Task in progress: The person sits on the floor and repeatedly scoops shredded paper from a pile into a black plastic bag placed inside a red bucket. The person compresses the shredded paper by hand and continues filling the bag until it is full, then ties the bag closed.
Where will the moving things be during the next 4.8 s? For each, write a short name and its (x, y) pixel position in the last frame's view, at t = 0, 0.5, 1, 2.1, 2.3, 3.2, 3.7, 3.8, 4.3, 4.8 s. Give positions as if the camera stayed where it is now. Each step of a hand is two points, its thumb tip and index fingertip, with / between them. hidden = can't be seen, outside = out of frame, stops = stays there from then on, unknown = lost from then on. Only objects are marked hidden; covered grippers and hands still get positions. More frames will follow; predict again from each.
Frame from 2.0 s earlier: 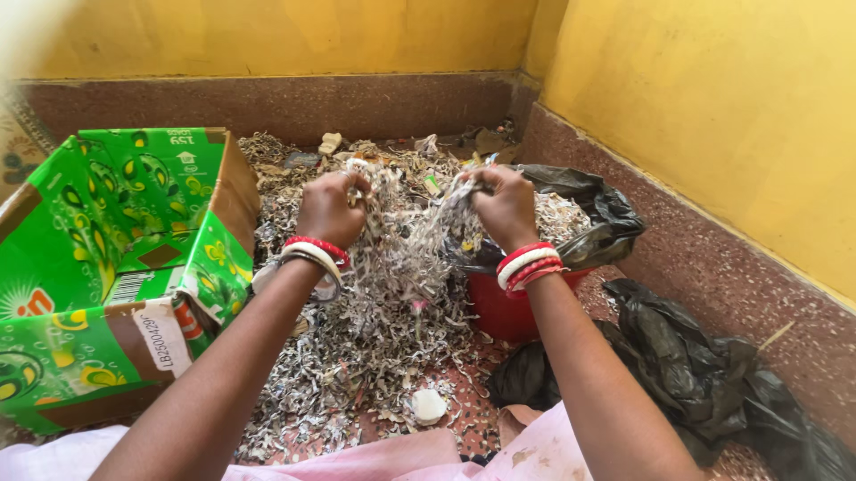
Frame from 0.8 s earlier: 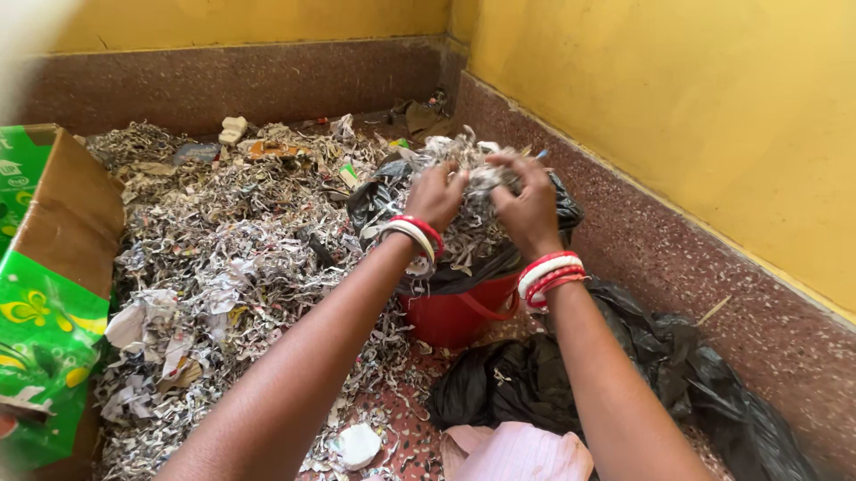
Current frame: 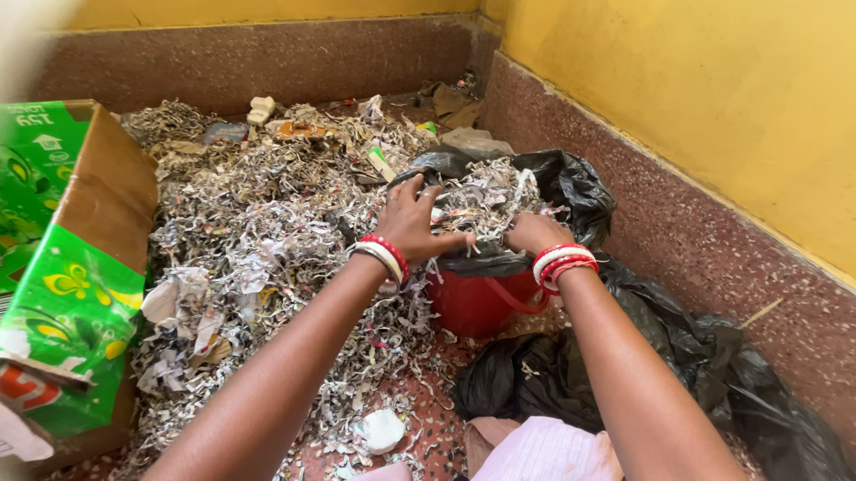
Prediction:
left hand: (473, 242)/(439, 187) (409, 250)/(392, 220) (425, 177)/(427, 175) (453, 259)/(449, 224) (444, 268)/(448, 220) (304, 319)/(308, 275) (281, 356)/(294, 319) (280, 364)/(292, 327) (288, 398)/(291, 365) (263, 379)/(270, 374)
right hand: (512, 238)/(516, 230) (507, 235)/(512, 227) (510, 191)/(527, 161) (500, 234)/(508, 240) (499, 237)/(509, 234) (379, 265)/(382, 239) (356, 327)/(353, 303) (357, 330)/(352, 307) (355, 377)/(354, 334) (368, 358)/(355, 340)

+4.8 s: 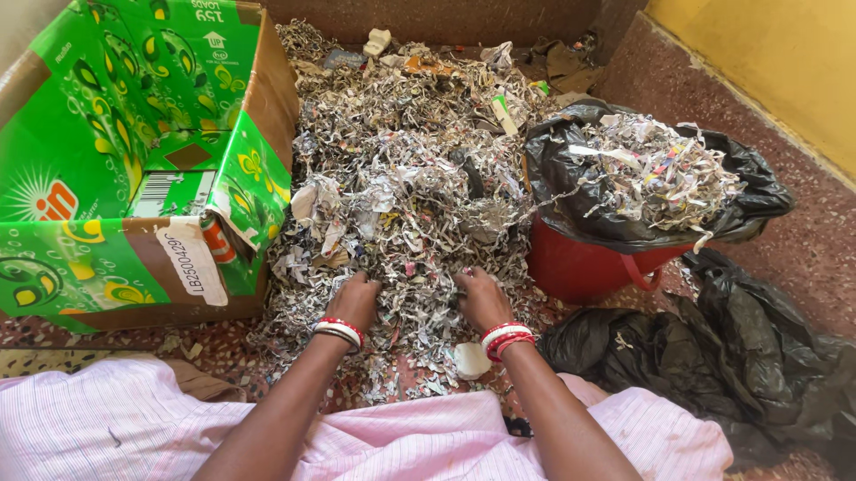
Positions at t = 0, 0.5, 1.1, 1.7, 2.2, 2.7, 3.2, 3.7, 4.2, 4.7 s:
handful of shredded paper: (417, 287) (421, 266) (435, 245) (504, 187) (663, 138) (638, 168) (625, 187) (639, 176) hidden hidden
left hand: (366, 297)/(372, 293) (366, 266)/(376, 254) (364, 237)/(373, 219) (430, 158)/(439, 141) (597, 83)/(618, 62) (615, 173)/(620, 164) (602, 205)/(592, 206) (608, 205)/(616, 180) (503, 231)/(510, 205) (409, 261)/(412, 233)
right hand: (465, 299)/(455, 280) (477, 263)/(466, 240) (513, 236)/(501, 206) (593, 174)/(593, 136) (757, 112)/(775, 64) (677, 183)/(667, 161) (642, 211)/(639, 215) (664, 202)/(678, 157) (613, 194)/(619, 157) (485, 240)/(489, 206)

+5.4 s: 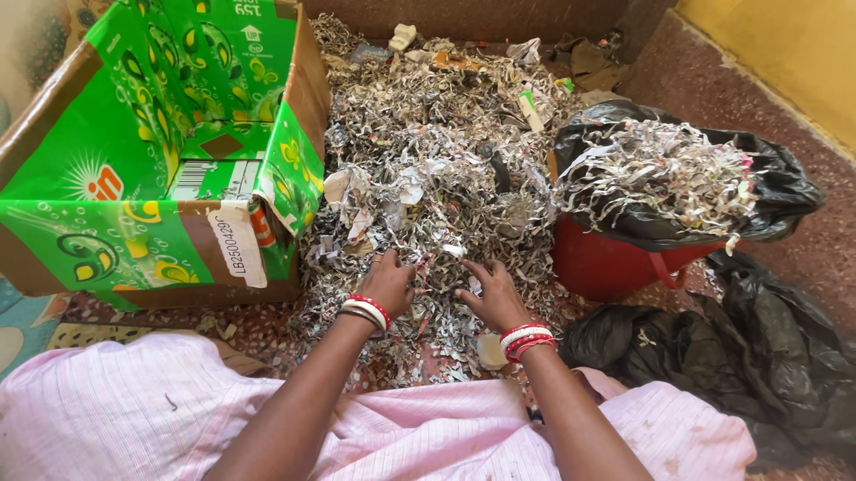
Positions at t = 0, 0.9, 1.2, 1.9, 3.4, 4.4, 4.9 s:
handful of shredded paper: (439, 274) (435, 266) (438, 268) (446, 243) (693, 152) (661, 173) (648, 165)
left hand: (412, 295)/(411, 277) (399, 311)/(406, 288) (394, 299)/(403, 289) (389, 268)/(403, 254) (613, 138)/(636, 119) (656, 206)/(647, 179) (589, 201)/(578, 175)
right hand: (458, 293)/(467, 259) (469, 310)/(464, 278) (482, 299)/(468, 277) (498, 264)/(489, 243) (750, 129)/(766, 102) (643, 206)/(644, 199) (654, 188)/(660, 171)

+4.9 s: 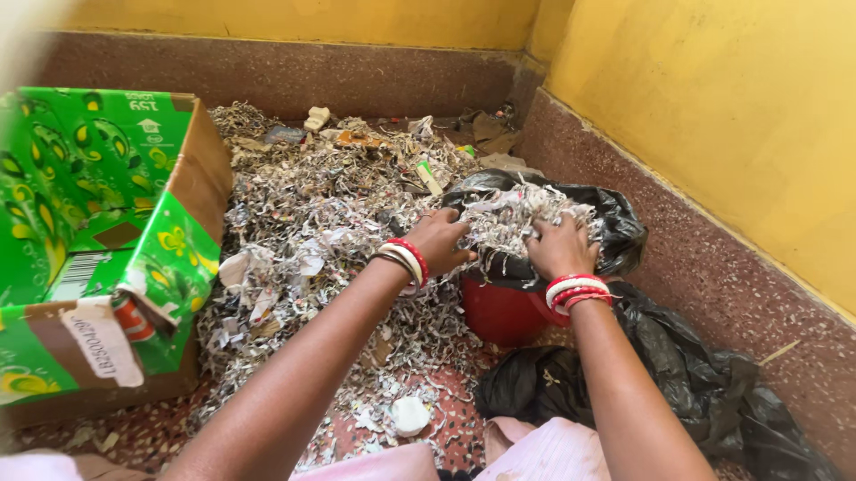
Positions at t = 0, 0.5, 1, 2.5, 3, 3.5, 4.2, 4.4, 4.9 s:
handful of shredded paper: (515, 223) (540, 232) hidden hidden hidden hidden hidden hidden hidden
handful of shredded paper: hidden hidden hidden (368, 319) (360, 316) (370, 320) (373, 313) (374, 320) (377, 287)
left hand: (474, 258)/(465, 236) (391, 280)/(389, 251) (350, 286)/(346, 256) (332, 341)/(339, 305) (312, 330)/(319, 309) (343, 345)/(334, 319) (346, 343)/(337, 303) (337, 345)/(335, 327) (326, 302)/(333, 286)
right hand: (528, 241)/(533, 225) (463, 243)/(467, 217) (405, 258)/(402, 237) (406, 336)/(410, 302) (407, 324)/(407, 299) (408, 324)/(406, 309) (410, 309)/(407, 296) (408, 310)/(405, 297) (432, 273)/(430, 256)

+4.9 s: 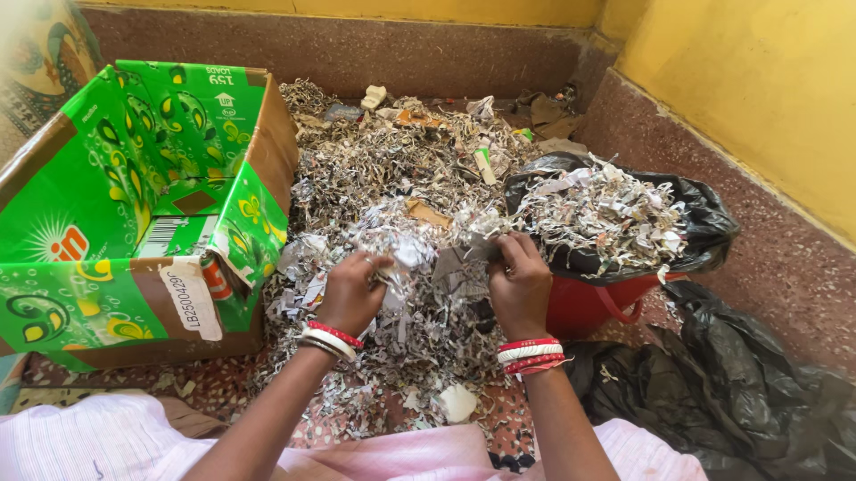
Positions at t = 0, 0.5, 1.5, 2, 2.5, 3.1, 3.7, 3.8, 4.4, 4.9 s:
handful of shredded paper: (436, 267) (466, 251) (652, 179) (594, 221) (582, 222) (571, 222) hidden hidden hidden hidden
left hand: (383, 279)/(390, 264) (411, 240)/(426, 223) (599, 180)/(623, 163) (580, 228)/(579, 209) (562, 228)/(545, 180) (542, 256)/(508, 201) (596, 202)/(583, 188) (608, 201)/(587, 199) (588, 201)/(579, 183) (592, 219)/(592, 191)
right hand: (496, 256)/(495, 238) (511, 242)/(506, 233) (712, 146)/(714, 138) (612, 223)/(616, 230) (591, 250)/(592, 231) (601, 247)/(594, 224) (600, 241)/(603, 212) (610, 229)/(617, 203) (625, 205)/(632, 197) (598, 218)/(599, 186)

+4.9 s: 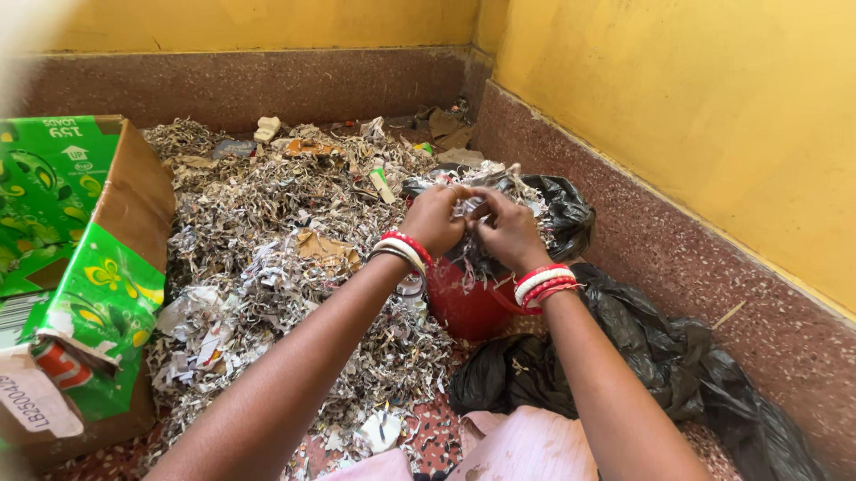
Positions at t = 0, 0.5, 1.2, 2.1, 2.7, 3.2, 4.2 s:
black plastic bag: (500, 227) (497, 226) (490, 218) (488, 228) (487, 230) (491, 220) (497, 209)
left hand: (468, 221)/(466, 195) (435, 239)/(419, 220) (414, 212)/(415, 205) (410, 215)/(408, 214) (408, 246)/(403, 250) (403, 196)/(401, 195) (409, 155)/(419, 170)
right hand: (472, 219)/(467, 189) (509, 187)/(501, 178) (452, 226)/(485, 259) (448, 227)/(445, 215) (508, 181)/(501, 173) (450, 255)/(461, 234) (582, 175)/(584, 177)

